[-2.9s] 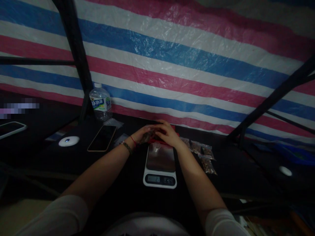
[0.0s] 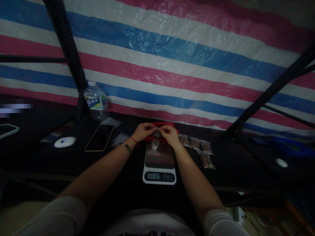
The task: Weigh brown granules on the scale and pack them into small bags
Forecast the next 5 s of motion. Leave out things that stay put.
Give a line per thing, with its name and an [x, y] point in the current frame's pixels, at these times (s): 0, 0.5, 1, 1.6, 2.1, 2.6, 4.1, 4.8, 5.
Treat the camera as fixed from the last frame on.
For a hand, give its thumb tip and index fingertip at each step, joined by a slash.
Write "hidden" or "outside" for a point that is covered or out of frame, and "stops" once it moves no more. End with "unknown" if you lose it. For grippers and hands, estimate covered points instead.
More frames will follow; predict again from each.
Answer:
small clear bag of brown granules: [157, 133] [157, 134] [158, 132] [219, 138] [216, 149] hidden [210, 146] stops
small clear zip bag: hidden hidden hidden hidden hidden hidden [129, 142] [134, 133] [138, 130]
left hand: [156, 129]/[156, 130] [158, 131]/[158, 130] [157, 128]/[157, 128] [152, 123]/[152, 123] [152, 124]/[152, 124] [153, 126]/[153, 126] [129, 152]/[135, 138] [137, 140]/[141, 132] [141, 136]/[144, 126]
right hand: [160, 131]/[159, 131] [159, 131]/[158, 132] [161, 128]/[160, 129] [225, 130]/[224, 130] [218, 142]/[220, 140] [199, 143]/[202, 138] [166, 128]/[163, 127] [163, 132]/[159, 130] [162, 131]/[159, 131]

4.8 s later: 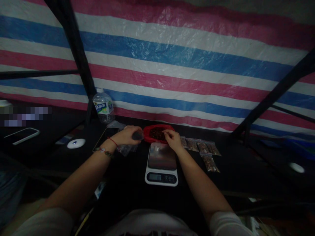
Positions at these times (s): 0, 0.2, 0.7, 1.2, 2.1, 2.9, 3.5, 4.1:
small clear zip bag: [137, 135] [141, 132] [162, 127] [163, 125] [164, 129] [162, 124] [157, 123] [154, 130]
left hand: [140, 141]/[143, 134] [144, 138]/[147, 128] [161, 133]/[166, 125] [161, 135]/[161, 133] [159, 134]/[159, 135] [160, 131]/[159, 132] [163, 134]/[162, 136] [156, 133]/[157, 123]
right hand: [165, 133]/[161, 132] [164, 133]/[161, 132] [166, 130]/[164, 133] [162, 132]/[162, 134] [161, 134]/[160, 135] [167, 132]/[168, 136] [165, 133]/[159, 129] [165, 131]/[164, 128]

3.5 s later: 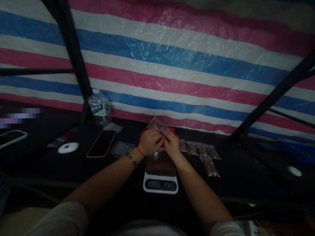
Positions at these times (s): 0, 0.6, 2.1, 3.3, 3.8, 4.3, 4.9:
small clear zip bag: [157, 126] [153, 133] hidden [156, 133] [158, 138] stops
left hand: [163, 138]/[162, 140] [155, 136]/[157, 126] [147, 134]/[146, 134] [158, 139]/[163, 133] [158, 142]/[162, 138] stops
right hand: [164, 136]/[158, 132] [165, 134]/[163, 131] [164, 139]/[160, 135] [158, 140]/[154, 137] [163, 138]/[160, 135] [161, 137]/[157, 133] [160, 137]/[159, 134]

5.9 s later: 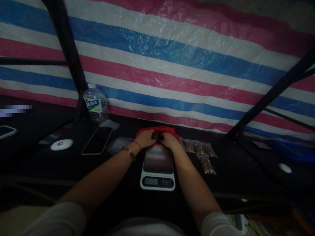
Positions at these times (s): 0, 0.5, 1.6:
right hand: [161, 141]/[159, 139] [158, 133]/[156, 128] [156, 140]/[153, 138]

